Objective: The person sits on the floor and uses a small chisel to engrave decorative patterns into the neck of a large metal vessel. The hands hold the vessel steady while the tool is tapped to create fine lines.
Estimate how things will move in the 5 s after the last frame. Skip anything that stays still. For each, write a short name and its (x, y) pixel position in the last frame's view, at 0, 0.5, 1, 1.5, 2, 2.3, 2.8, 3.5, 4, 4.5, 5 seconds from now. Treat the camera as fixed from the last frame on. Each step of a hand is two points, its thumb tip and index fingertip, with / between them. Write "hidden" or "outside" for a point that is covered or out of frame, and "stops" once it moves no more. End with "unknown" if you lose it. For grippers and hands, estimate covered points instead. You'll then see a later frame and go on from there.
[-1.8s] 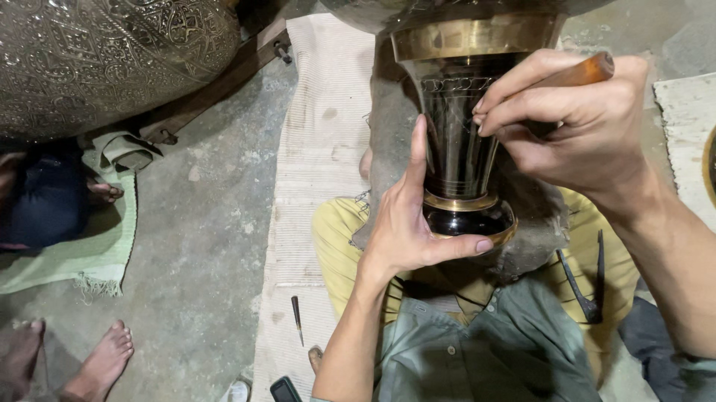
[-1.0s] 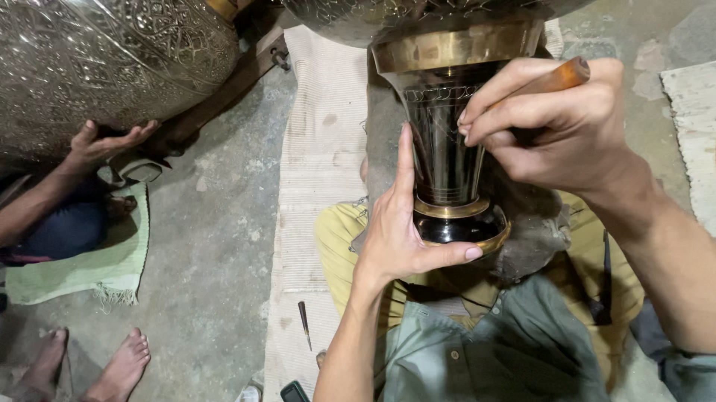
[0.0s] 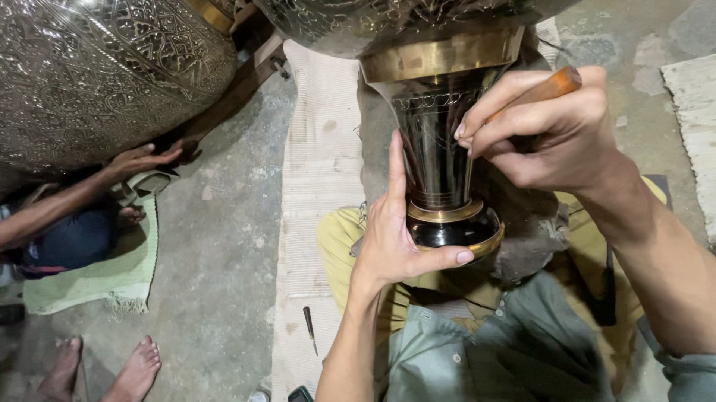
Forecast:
small chisel with orange wooden handle: (524, 102) (540, 112) (541, 113) (535, 116) (534, 122) (534, 124) (535, 125) (533, 132) (529, 135) (530, 138) (529, 141)
left hand: (469, 251)/(389, 136) (476, 251)/(393, 131) (477, 250)/(393, 134) (478, 249)/(392, 132) (478, 250)/(389, 133) (479, 250)/(389, 131) (478, 250)/(391, 131) (479, 251)/(392, 132) (481, 250)/(389, 121) (437, 149)/(403, 106) (431, 145)/(404, 107)
right hand: (478, 135)/(472, 145) (499, 114)/(517, 97) (501, 110)/(517, 99) (493, 116)/(506, 122) (490, 120)/(503, 129) (490, 123)/(501, 131) (490, 125)/(501, 135) (486, 130)/(494, 143) (482, 134)/(489, 152) (483, 132)/(490, 149) (480, 137)/(487, 156)

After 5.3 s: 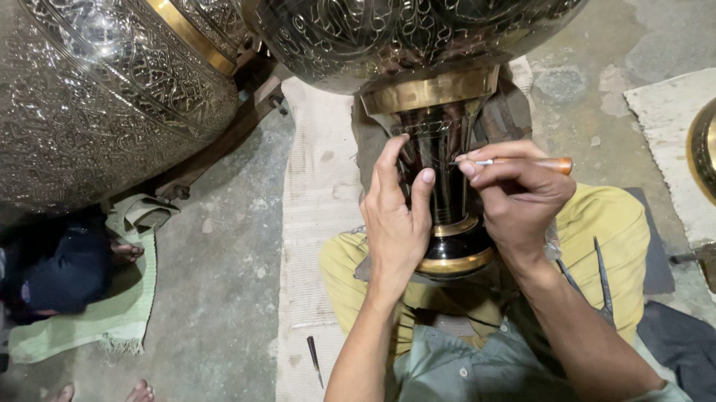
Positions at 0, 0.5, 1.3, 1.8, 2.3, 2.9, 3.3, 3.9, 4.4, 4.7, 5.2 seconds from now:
small chisel with orange wooden handle: (514, 163) (512, 162) (479, 122) (488, 125) (495, 127) (507, 128) (507, 131) (511, 136) (512, 144) (513, 138) (520, 137)
left hand: (427, 169)/(401, 136) (427, 169)/(390, 132) (424, 169)/(389, 125) (426, 171)/(390, 128) (426, 171)/(388, 128) (430, 169)/(392, 125) (429, 169)/(392, 125) (427, 166)/(393, 126) stops
right hand: (469, 161)/(477, 178) (467, 161)/(469, 177) (446, 137)/(435, 148) (445, 147)/(439, 149) (452, 143)/(446, 151) (465, 139)/(457, 149) (463, 141)/(458, 154) (460, 144)/(462, 159) (464, 154)/(470, 170) (474, 140)/(487, 145) (483, 136)/(495, 134)

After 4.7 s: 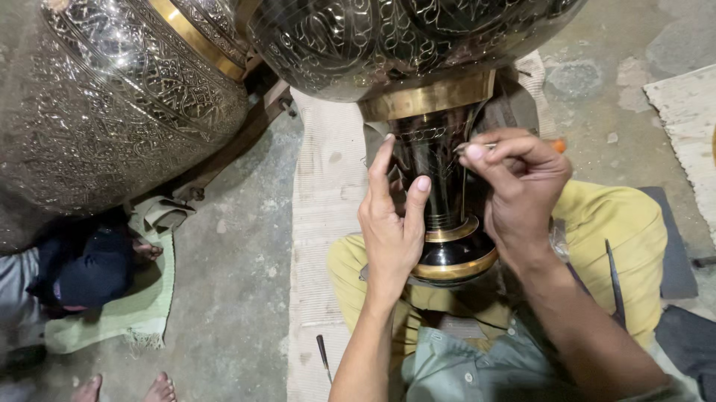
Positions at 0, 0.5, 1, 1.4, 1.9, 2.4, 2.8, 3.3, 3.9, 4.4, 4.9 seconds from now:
small chisel with orange wooden handle: (510, 146) (518, 145) (515, 145) (516, 146) (516, 148) (515, 150) (515, 153) (513, 156) (509, 164) (511, 156) (502, 127)
right hand: (472, 148)/(484, 154) (481, 143)/(493, 142) (475, 143)/(485, 149) (474, 143)/(483, 151) (472, 145)/(482, 153) (470, 148)/(477, 161) (468, 150)/(475, 165) (467, 154)/(474, 166) (461, 163)/(471, 179) (461, 154)/(467, 171) (453, 140)/(450, 151)

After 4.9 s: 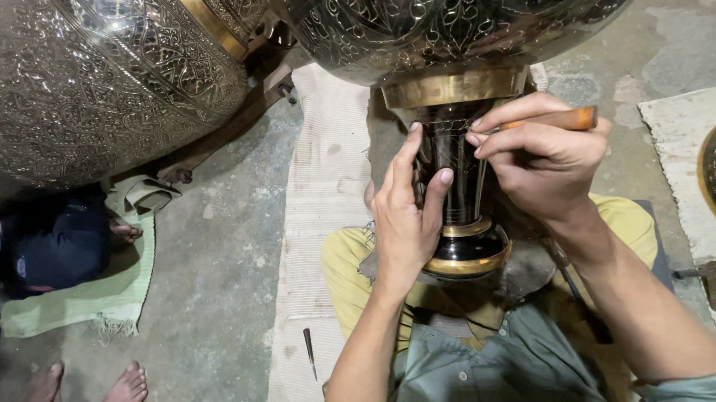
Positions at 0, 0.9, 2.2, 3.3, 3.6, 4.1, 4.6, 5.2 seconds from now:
small chisel with orange wooden handle: (537, 123) (538, 124) (544, 129) (541, 140) (541, 142) (541, 144) (538, 147) (535, 148)
right hand: (483, 133)/(481, 143) (489, 136)/(483, 149) (486, 139)/(490, 157) (495, 136)/(507, 153) (493, 136)/(505, 154) (491, 138)/(497, 158) (489, 140)/(496, 164) (489, 146)/(497, 164)

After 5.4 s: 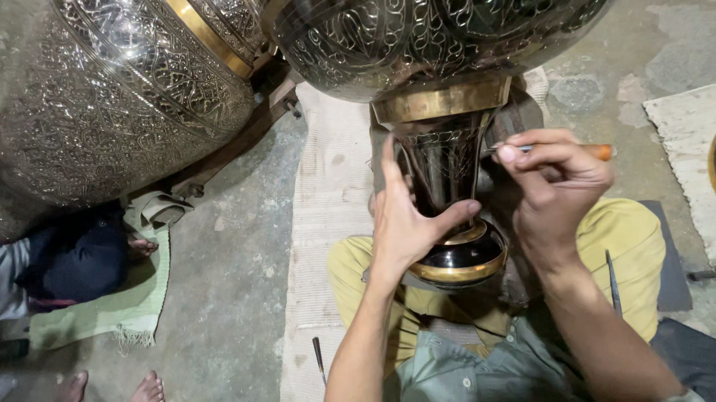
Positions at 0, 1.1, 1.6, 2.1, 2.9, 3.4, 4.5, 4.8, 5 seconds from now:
small chisel with orange wooden handle: (549, 150) (562, 150) (555, 144) (511, 139) (492, 143) (491, 146) (494, 139) (496, 136) (499, 134)
left hand: (476, 204)/(382, 126) (460, 211)/(422, 148) (439, 212)/(442, 159) (475, 227)/(396, 147) (472, 228)/(385, 146) stops
right hand: (506, 149)/(516, 163) (521, 158)/(533, 174) (507, 160)/(516, 162) (461, 149)/(465, 145) (449, 151)/(443, 153) (448, 157)/(441, 158) (461, 152)/(445, 158) (461, 149)/(447, 156) (467, 150)/(449, 157)

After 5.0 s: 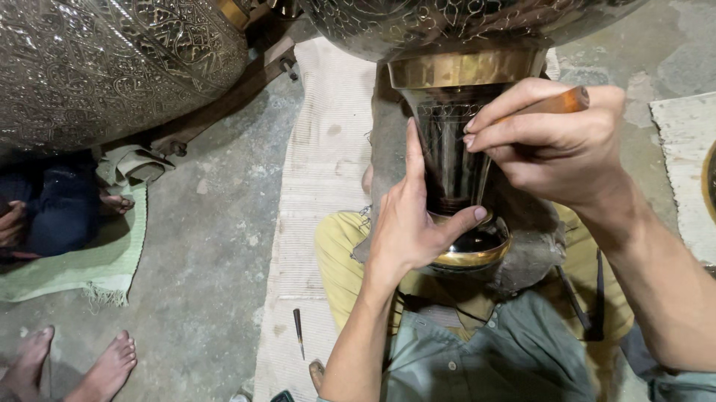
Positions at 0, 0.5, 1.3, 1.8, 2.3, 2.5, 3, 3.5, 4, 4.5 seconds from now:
small chisel with orange wooden handle: (529, 113) (533, 115) (533, 118) (538, 120) (541, 122) (541, 123) (540, 124) (560, 133) stops
left hand: (480, 212)/(398, 117) (479, 213)/(398, 116) (475, 214)/(399, 119) (477, 214)/(401, 118) (477, 215)/(400, 120) (479, 214)/(401, 118) (479, 212)/(402, 117) (465, 212)/(417, 115) (466, 215)/(407, 129) (475, 214)/(412, 125)
right hand: (490, 129)/(471, 134) (500, 134)/(482, 139) (498, 134)/(483, 143) (500, 144)/(493, 152) (498, 149)/(498, 156) (495, 148)/(498, 153) (498, 147)/(504, 152) (526, 131)/(549, 117) (512, 131)/(526, 124) (514, 129)/(525, 132)

